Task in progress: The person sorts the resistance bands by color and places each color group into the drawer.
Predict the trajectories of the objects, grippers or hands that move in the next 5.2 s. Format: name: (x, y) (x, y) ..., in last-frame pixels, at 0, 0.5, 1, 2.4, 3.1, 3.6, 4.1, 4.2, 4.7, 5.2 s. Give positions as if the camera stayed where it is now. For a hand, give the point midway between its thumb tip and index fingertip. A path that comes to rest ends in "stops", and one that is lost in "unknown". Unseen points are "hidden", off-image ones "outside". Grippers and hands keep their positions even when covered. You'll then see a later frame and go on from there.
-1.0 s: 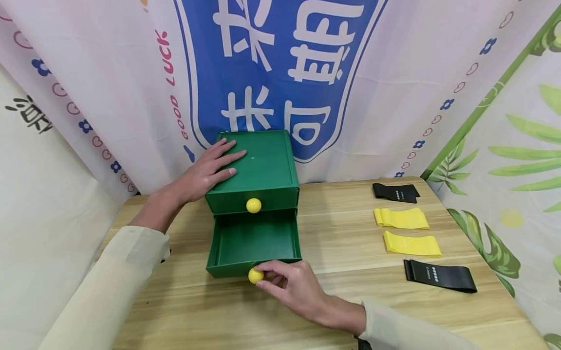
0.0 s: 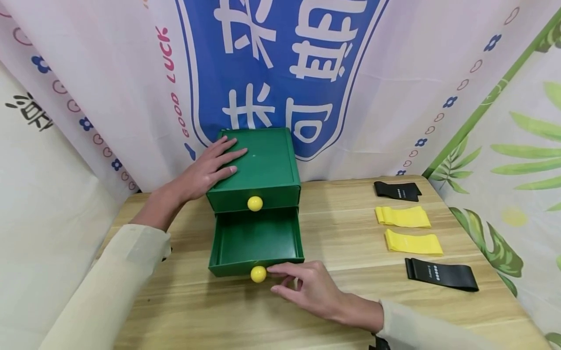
black resistance band: (442, 274) (442, 274) (442, 274) (442, 274) (426, 268) (421, 268) (420, 266) (420, 265) (419, 262) (415, 258)
right hand: (262, 282) (298, 282) (333, 271) (399, 265) (402, 271) (396, 270) (397, 267) (397, 266) (397, 263) (395, 255)

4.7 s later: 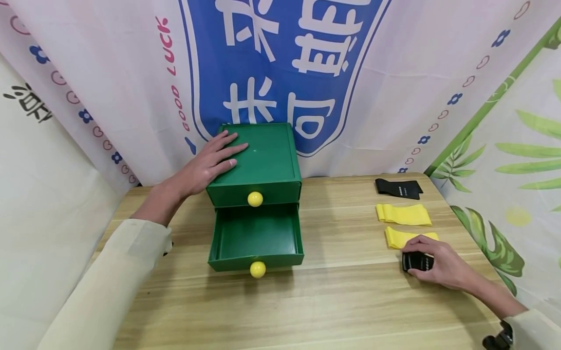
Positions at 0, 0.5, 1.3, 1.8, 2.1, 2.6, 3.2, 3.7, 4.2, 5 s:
black resistance band: (420, 262) (417, 257) (390, 246) (374, 237) (368, 232) (347, 225) (314, 216) (287, 218) (280, 226) (267, 230)
right hand: (397, 261) (395, 253) (385, 237) (371, 227) (362, 223) (340, 214) (303, 203) (275, 206) (266, 218) (248, 228)

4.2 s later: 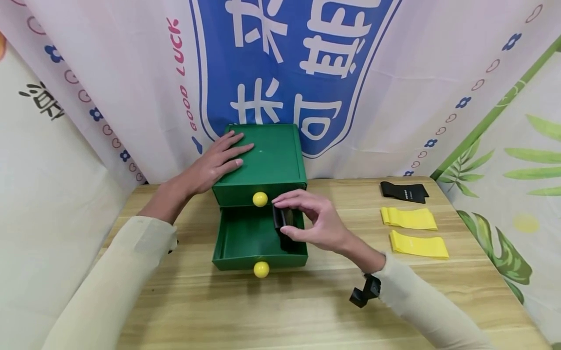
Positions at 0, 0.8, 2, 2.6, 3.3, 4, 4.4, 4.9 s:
black resistance band: (285, 227) (272, 230) (259, 244) stops
black resistance band: (404, 193) (404, 193) (404, 193) (404, 193) (404, 193) (404, 193) (404, 193) (387, 190)
right hand: (272, 218) (253, 228) (252, 232) (274, 230) (329, 213) (364, 193) (372, 190) (376, 191)

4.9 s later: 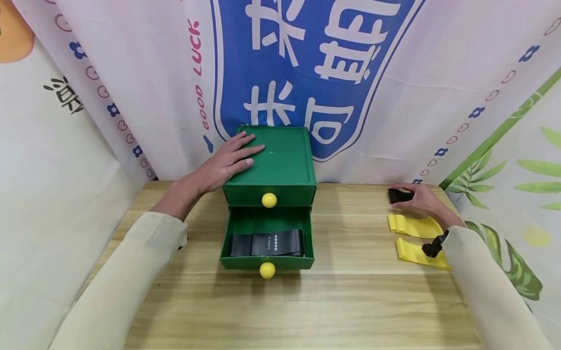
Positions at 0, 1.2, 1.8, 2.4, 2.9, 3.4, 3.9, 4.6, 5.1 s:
black resistance band: (401, 195) (400, 192) (399, 190) (398, 177) (394, 175) (389, 176) (377, 183) (346, 193) (323, 197)
right hand: (383, 197) (386, 189) (395, 180) (398, 167) (393, 161) (385, 158) (376, 164) (344, 173) (316, 180)

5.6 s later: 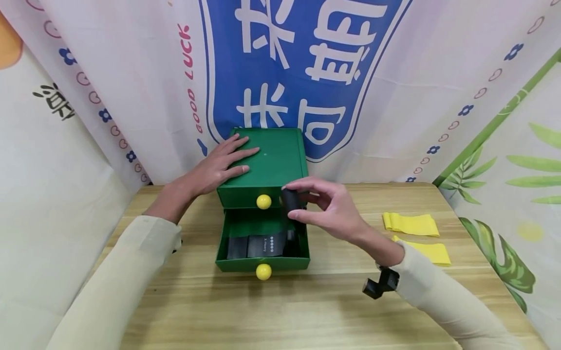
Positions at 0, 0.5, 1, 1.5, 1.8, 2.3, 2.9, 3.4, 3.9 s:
black resistance band: (292, 209) (267, 230) (251, 240) (260, 245) stops
right hand: (282, 202) (260, 223) (249, 237) (252, 239) (258, 243) (263, 268) (261, 279) (255, 277) (256, 269)

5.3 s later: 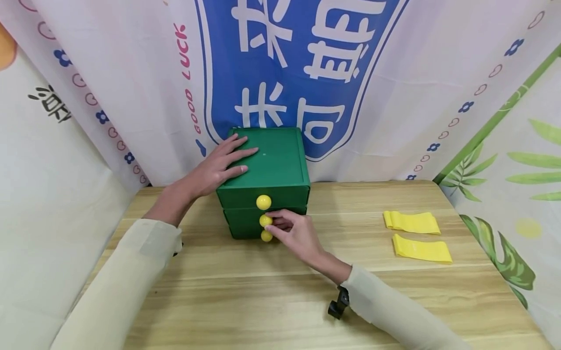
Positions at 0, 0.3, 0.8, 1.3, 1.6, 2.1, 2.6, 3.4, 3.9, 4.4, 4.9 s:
green drawer with yellow knob: (264, 232) (264, 232) (264, 232) (264, 232) (264, 232) (265, 232) (264, 239) (264, 251) (263, 257) stops
right hand: (258, 223) (258, 222) (263, 229) (263, 239) (259, 238) (259, 237) (258, 250) (258, 272) (258, 285) (259, 290) (280, 286)

